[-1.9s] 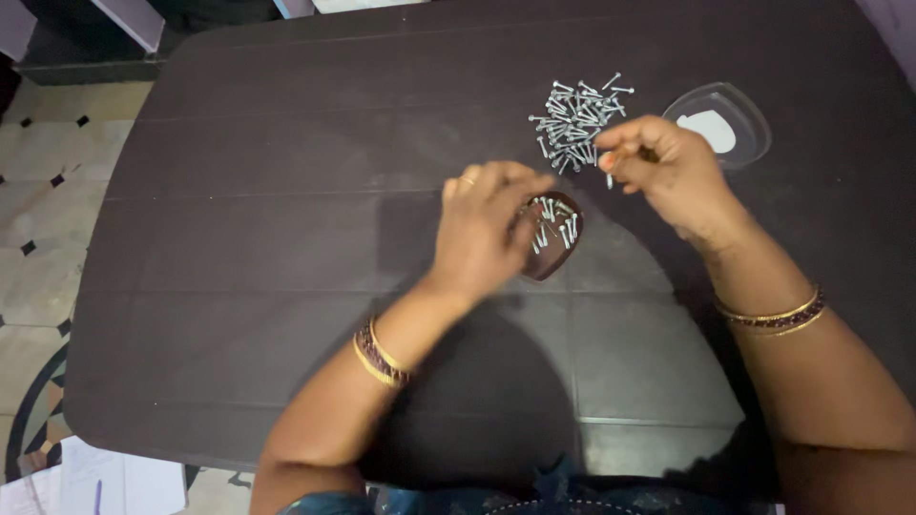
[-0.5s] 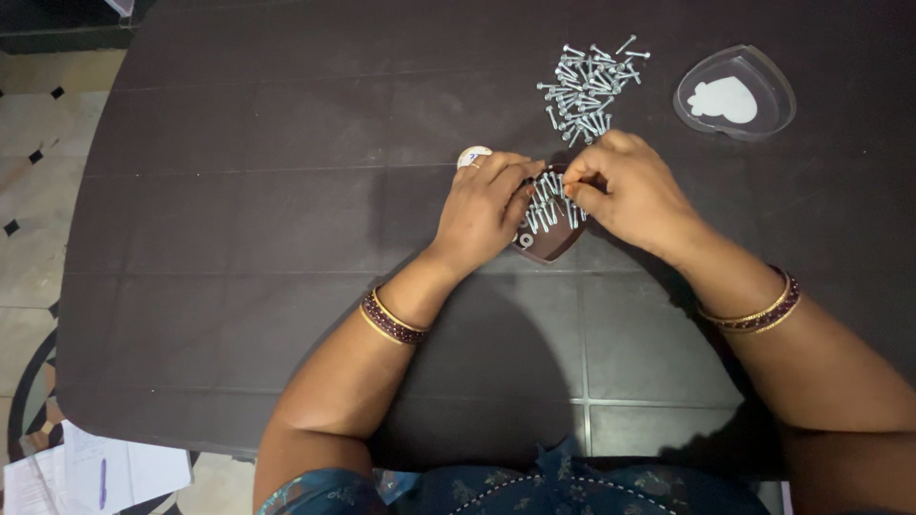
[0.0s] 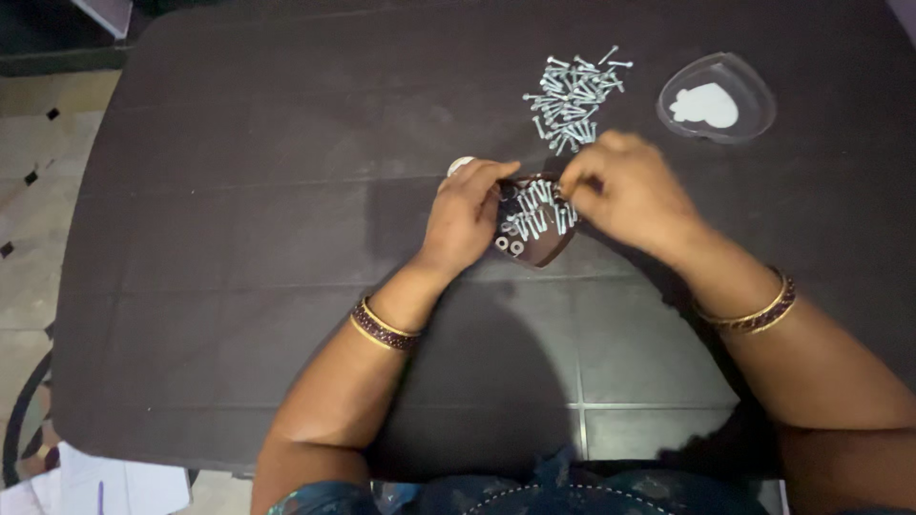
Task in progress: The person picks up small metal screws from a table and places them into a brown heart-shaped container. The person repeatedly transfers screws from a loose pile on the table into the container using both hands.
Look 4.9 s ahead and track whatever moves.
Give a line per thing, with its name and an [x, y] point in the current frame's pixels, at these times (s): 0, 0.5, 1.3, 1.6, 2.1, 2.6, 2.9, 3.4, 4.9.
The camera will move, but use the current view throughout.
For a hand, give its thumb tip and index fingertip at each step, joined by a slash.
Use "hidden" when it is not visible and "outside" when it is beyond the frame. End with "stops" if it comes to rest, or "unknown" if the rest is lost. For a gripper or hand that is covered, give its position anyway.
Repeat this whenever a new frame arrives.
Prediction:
small silver screw: hidden hidden [608, 132] [545, 182] [552, 191] [550, 199] hidden hidden hidden
left hand: [493, 192]/[513, 164] [491, 159]/[494, 130] [485, 166]/[493, 152] [539, 205]/[532, 192] [527, 202]/[538, 183] [497, 197]/[512, 171] [508, 201]/[517, 176] [506, 188]/[512, 166] [539, 198]/[542, 172]
right hand: [576, 197]/[571, 188] [598, 134]/[601, 102] [616, 125]/[614, 114] [556, 175]/[547, 166] [561, 187]/[556, 176] [563, 210]/[554, 198] [552, 228]/[551, 206] [636, 138]/[635, 121] [549, 184]/[551, 167]

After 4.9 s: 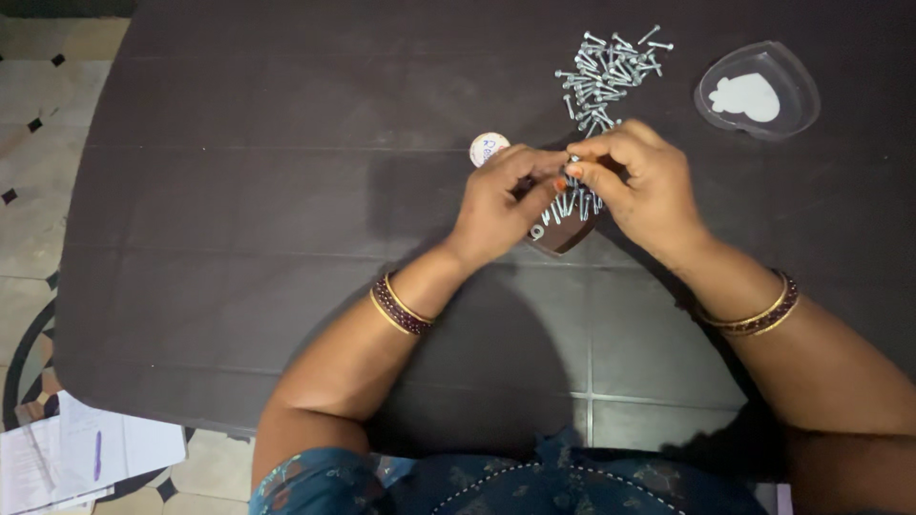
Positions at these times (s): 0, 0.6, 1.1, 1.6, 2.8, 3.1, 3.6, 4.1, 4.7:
brown heart-shaped container: [557, 206] [557, 206] [557, 206] [557, 206] [545, 205] [541, 204] [541, 202] [539, 201] [537, 211]
small silver screw: [572, 167] [547, 208] [549, 214] hidden hidden hidden hidden hidden hidden
left hand: [559, 182]/[565, 156] [503, 144]/[516, 135] [523, 187]/[532, 175] [533, 226]/[524, 209] [551, 231]/[531, 224] [563, 235]/[536, 228] [563, 240]/[539, 232] [560, 235]/[535, 219] [553, 244]/[523, 235]
right hand: [572, 168]/[575, 151] [555, 207]/[555, 193] [556, 220]/[552, 212] [565, 214]/[566, 215] [595, 184]/[597, 184] [610, 136]/[617, 131] [585, 127]/[594, 105] [588, 124]/[590, 101] [586, 119]/[586, 98]

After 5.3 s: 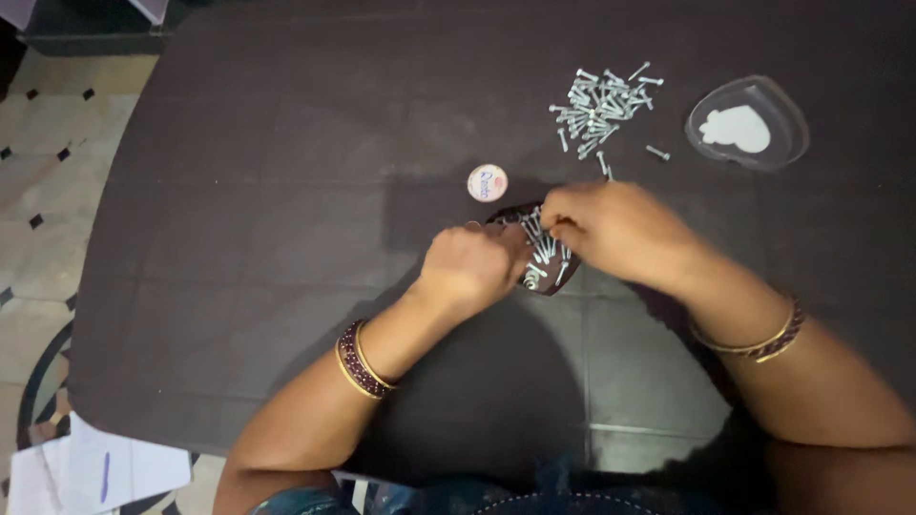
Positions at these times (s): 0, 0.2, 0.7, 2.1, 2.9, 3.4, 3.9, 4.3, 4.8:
left hand: [526, 248]/[506, 249] [545, 259]/[536, 245] [547, 281]/[532, 274] [541, 338]/[559, 277] [520, 268]/[502, 249] [579, 131]/[558, 127] [577, 140]/[574, 127] [574, 136]/[573, 126] [570, 132]/[576, 107]
right hand: [556, 231]/[551, 222] [562, 235]/[553, 225] [564, 247]/[562, 240] [554, 255]/[542, 247] [548, 236]/[544, 227] [608, 149]/[601, 115] [598, 155]/[594, 138] [588, 144]/[584, 134] [586, 141]/[586, 122]

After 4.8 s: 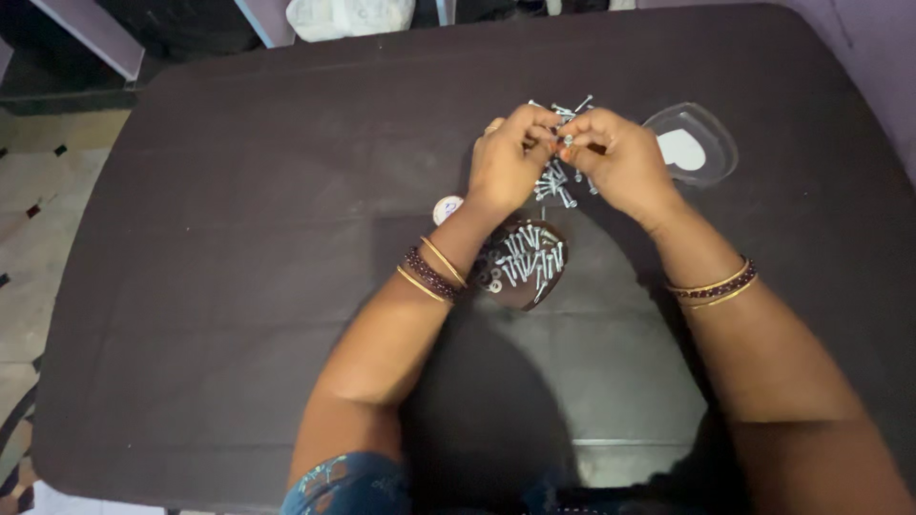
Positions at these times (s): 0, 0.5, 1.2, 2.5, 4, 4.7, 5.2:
small silver screw: [565, 145] [538, 199] [540, 219] hidden hidden hidden hidden
small silver screw: [551, 146] [499, 193] [474, 195] [492, 202] [490, 206] [485, 201] hidden
left hand: [547, 145]/[552, 122] [500, 201]/[503, 185] [475, 199]/[474, 192] [491, 210]/[492, 198] [489, 211]/[490, 200] [483, 206]/[488, 190] [496, 239]/[512, 221]
right hand: [562, 151]/[562, 134] [536, 189]/[532, 179] [551, 225]/[545, 214] [540, 251]/[514, 229] [562, 241]/[533, 227] [580, 213]/[557, 190] [597, 229]/[568, 238]

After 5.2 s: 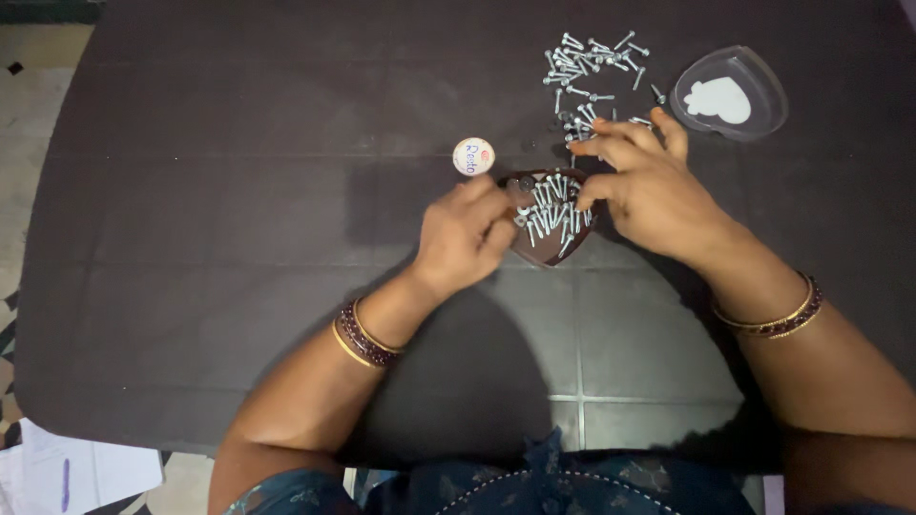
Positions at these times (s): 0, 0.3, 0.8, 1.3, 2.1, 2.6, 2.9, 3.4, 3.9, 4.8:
small silver screw: hidden hidden hidden [513, 197] [532, 232] hidden hidden hidden hidden hidden
left hand: [504, 214]/[524, 196] [510, 219]/[525, 204] [511, 219]/[528, 197] [515, 206]/[517, 186] [532, 221]/[531, 170] [559, 275]/[547, 242] [564, 288]/[549, 249] [562, 290]/[551, 247] [541, 242]/[531, 224] [529, 245]/[535, 218]
right hand: [619, 204]/[585, 213] [617, 209]/[589, 218] [573, 217]/[563, 198] [581, 190]/[577, 179] [545, 238]/[545, 230] [585, 190]/[581, 176] [570, 193]/[558, 176] [567, 223]/[572, 213] [566, 190]/[562, 179] [564, 213]/[555, 199]

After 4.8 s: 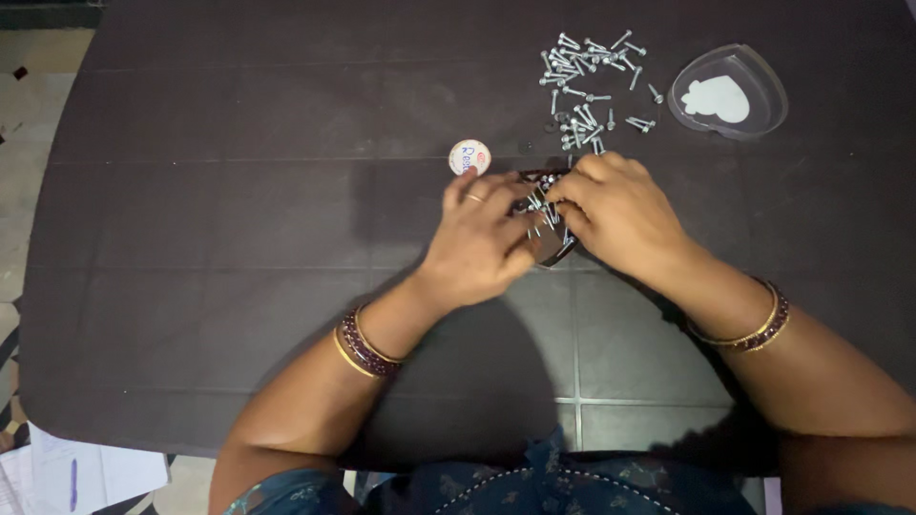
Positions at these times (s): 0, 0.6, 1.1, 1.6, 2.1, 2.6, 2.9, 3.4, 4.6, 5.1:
left hand: [529, 244]/[534, 218] [522, 251]/[519, 244] [535, 232]/[522, 223] [537, 219]/[548, 212] [554, 280]/[560, 254] [563, 296]/[555, 260] [561, 295]/[564, 252] [567, 294]/[564, 245] [569, 290]/[564, 245] [551, 278]/[545, 262]
right hand: [564, 213]/[554, 199] [565, 209]/[555, 195] [545, 216]/[532, 201] [548, 230]/[543, 204] [596, 210]/[585, 188] [572, 237]/[590, 232] [573, 236]/[582, 227] [584, 200]/[588, 194] [578, 199]/[580, 189] [672, 99]/[669, 93]

